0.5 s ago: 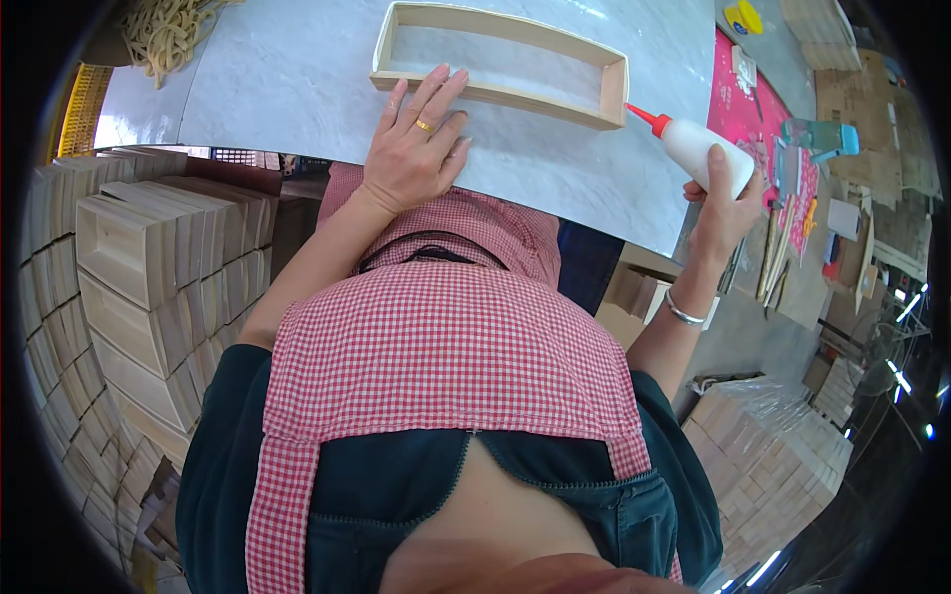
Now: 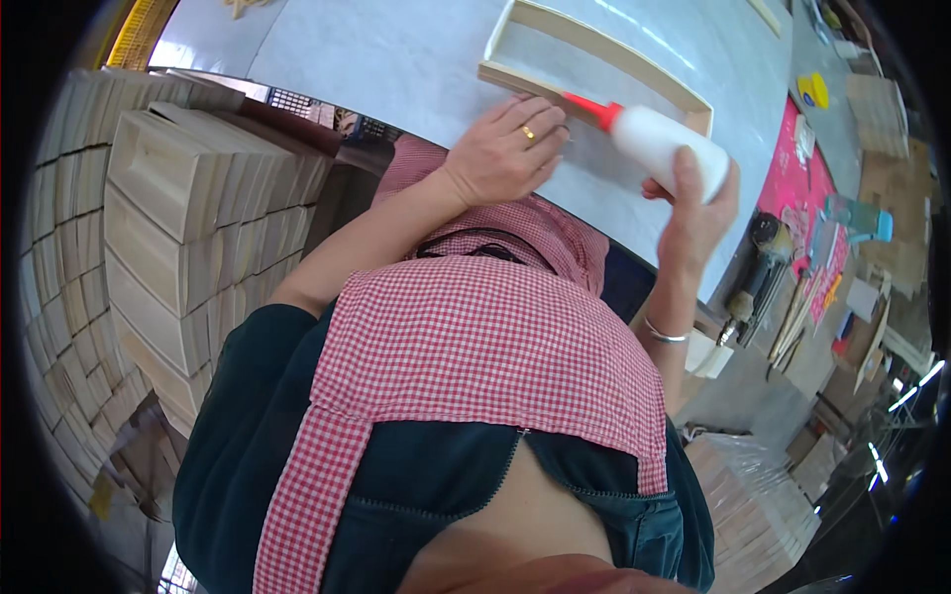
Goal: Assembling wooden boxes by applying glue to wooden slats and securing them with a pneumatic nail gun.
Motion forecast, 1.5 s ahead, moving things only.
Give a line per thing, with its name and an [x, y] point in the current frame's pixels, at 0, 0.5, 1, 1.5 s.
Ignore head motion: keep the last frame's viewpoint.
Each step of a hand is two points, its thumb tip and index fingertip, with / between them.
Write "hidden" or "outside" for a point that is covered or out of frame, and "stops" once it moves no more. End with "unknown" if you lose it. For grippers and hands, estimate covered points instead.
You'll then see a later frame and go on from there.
white glue bottle with red nozzle: [664, 147] [607, 106] [697, 174] [742, 226]
right hand: [683, 149]/[694, 145] [614, 99]/[648, 95] [715, 169]/[726, 173] [761, 226]/[764, 229]

